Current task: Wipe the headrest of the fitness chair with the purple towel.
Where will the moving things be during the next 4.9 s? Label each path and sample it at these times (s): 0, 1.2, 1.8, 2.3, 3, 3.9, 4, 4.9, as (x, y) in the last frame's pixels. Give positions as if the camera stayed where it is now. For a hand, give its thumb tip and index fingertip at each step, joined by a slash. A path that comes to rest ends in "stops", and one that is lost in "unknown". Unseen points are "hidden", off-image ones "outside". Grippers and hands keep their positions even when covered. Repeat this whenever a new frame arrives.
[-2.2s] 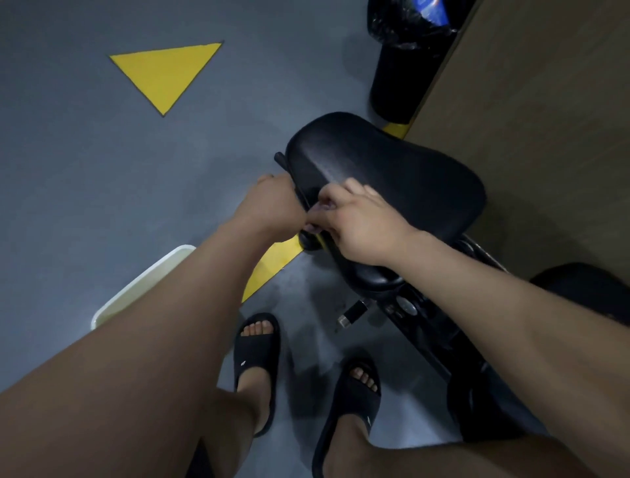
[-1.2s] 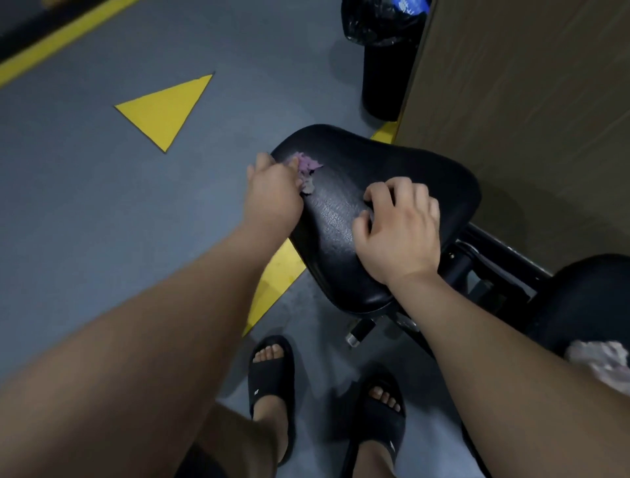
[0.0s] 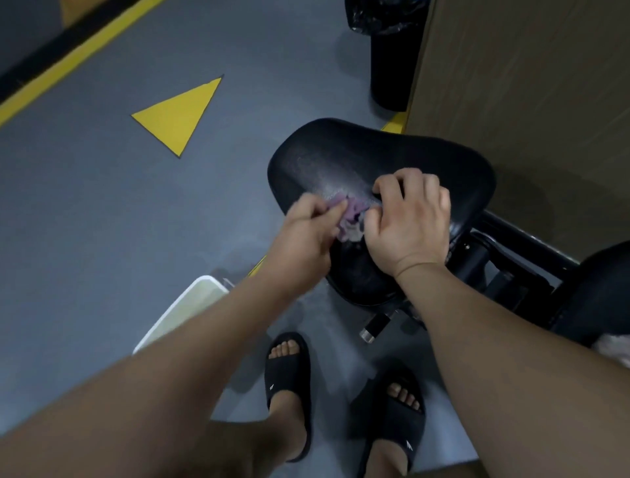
small purple towel: (349, 216) (307, 217) (298, 211) (266, 195) (307, 216) (312, 222) (308, 226) (283, 187)
left hand: (335, 226)/(342, 206) (305, 221)/(295, 209) (292, 222)/(291, 207) (246, 191)/(253, 198) (311, 226)/(307, 216) (298, 204)/(291, 216) (303, 210)/(291, 217) (276, 185)/(286, 188)

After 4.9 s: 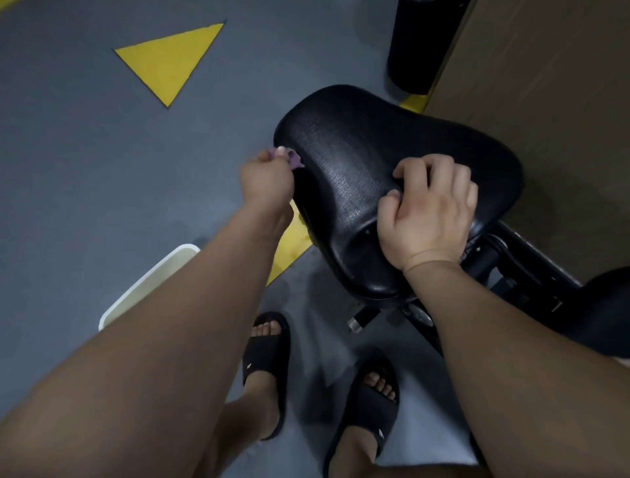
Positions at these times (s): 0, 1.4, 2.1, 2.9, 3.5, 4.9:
small purple towel: (289, 158) (300, 176) (280, 142) (298, 114) (292, 115) (395, 111)
left hand: (282, 154)/(293, 159) (315, 181)/(296, 166) (276, 136)/(278, 125) (297, 102)/(305, 98) (291, 103)/(304, 96) (389, 106)/(375, 119)

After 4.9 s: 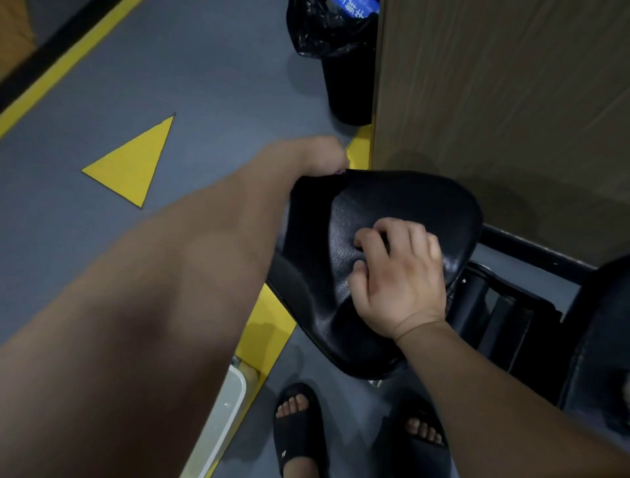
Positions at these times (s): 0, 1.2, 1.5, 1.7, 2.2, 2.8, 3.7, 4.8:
small purple towel: (341, 171) (394, 176) (427, 181) (370, 171) (356, 189) (329, 230) (251, 202) (319, 336)
left hand: (334, 169)/(325, 182) (414, 151)/(403, 173) (426, 175)/(429, 186) (373, 164)/(358, 180) (342, 202)/(355, 174) (317, 249)/(330, 211) (240, 193)/(252, 214) (316, 338)/(328, 329)

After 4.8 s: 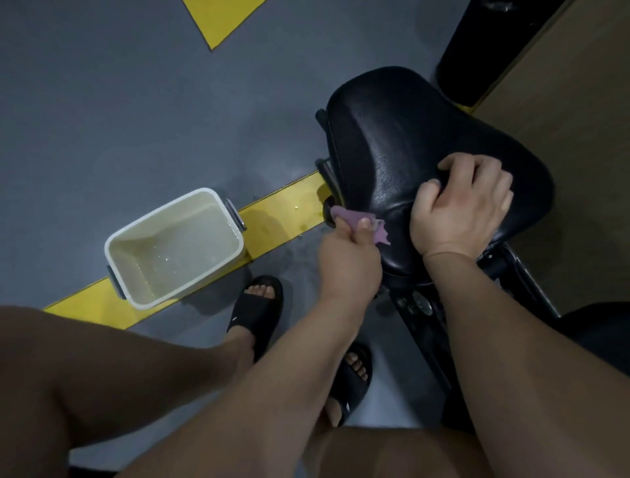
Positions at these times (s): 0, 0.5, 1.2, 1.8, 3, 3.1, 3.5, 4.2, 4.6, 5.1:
small purple towel: (360, 223) (360, 232) (378, 165) (393, 213) (498, 174) (500, 183) (482, 223) (548, 184) (504, 133) (456, 114)
left hand: (361, 220)/(368, 224) (357, 226)/(369, 227) (381, 188)/(375, 149) (385, 240)/(405, 187) (480, 186)/(515, 150) (471, 201)/(520, 161) (459, 214)/(487, 177) (458, 178)/(458, 143) (456, 179)/(455, 144) (454, 179)/(450, 143)
right hand: (437, 182)/(448, 169) (437, 183)/(445, 171) (436, 183)/(445, 170) (471, 215)/(452, 196) (534, 241)/(516, 245) (543, 245)/(522, 249) (535, 224)/(519, 215) (562, 194)/(559, 182) (507, 122)/(493, 144) (450, 99)/(455, 116)

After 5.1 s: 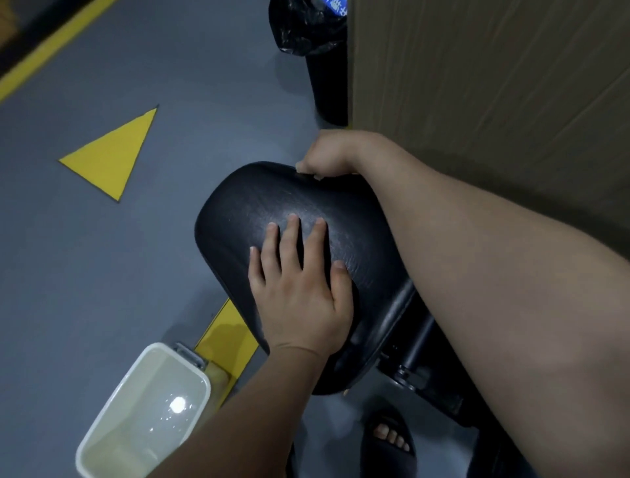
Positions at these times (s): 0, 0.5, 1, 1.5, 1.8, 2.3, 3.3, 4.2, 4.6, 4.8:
small purple towel: (317, 177) (304, 172) (410, 193) (444, 234) (435, 259) (407, 182) (428, 299) (434, 272) (392, 349) (415, 304)
right hand: (302, 170)/(318, 179) (291, 166)/(311, 174) (390, 183)/(404, 198) (447, 228)/(430, 247) (427, 264)/(424, 250) (408, 186)/(392, 193) (411, 306)/(414, 283) (427, 278)/(428, 261) (377, 360)/(393, 335) (408, 314)/(416, 295)

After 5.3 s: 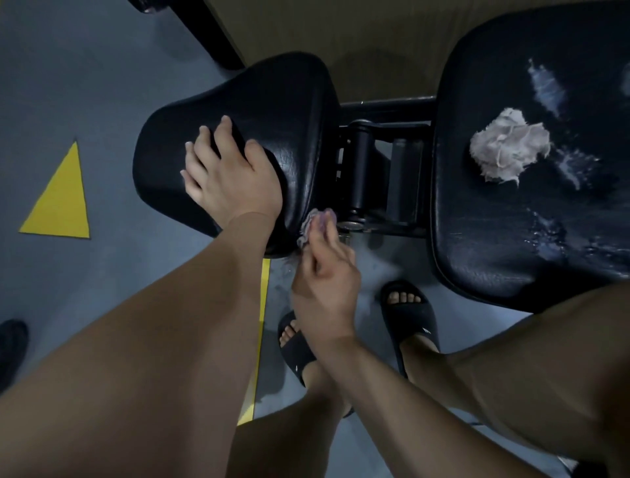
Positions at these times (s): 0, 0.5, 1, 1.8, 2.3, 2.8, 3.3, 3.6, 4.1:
small purple towel: (314, 226) (316, 230) (285, 289) (307, 164) (256, 160) (194, 122) (166, 152) (190, 193) (150, 174)
left hand: (244, 145)/(225, 121) (246, 144)/(225, 121) (250, 232)/(227, 192) (248, 235)/(226, 191) (248, 238)/(207, 192) (246, 237)/(190, 203) (246, 239)/(192, 210) stops
right hand: (315, 246)/(317, 213) (315, 239)/(321, 219) (297, 280)/(295, 282) (319, 178)/(305, 163) (277, 186)/(254, 180) (212, 140)/(203, 142) (183, 164)/(169, 162) (219, 197)/(200, 208) (177, 182)/(159, 189)

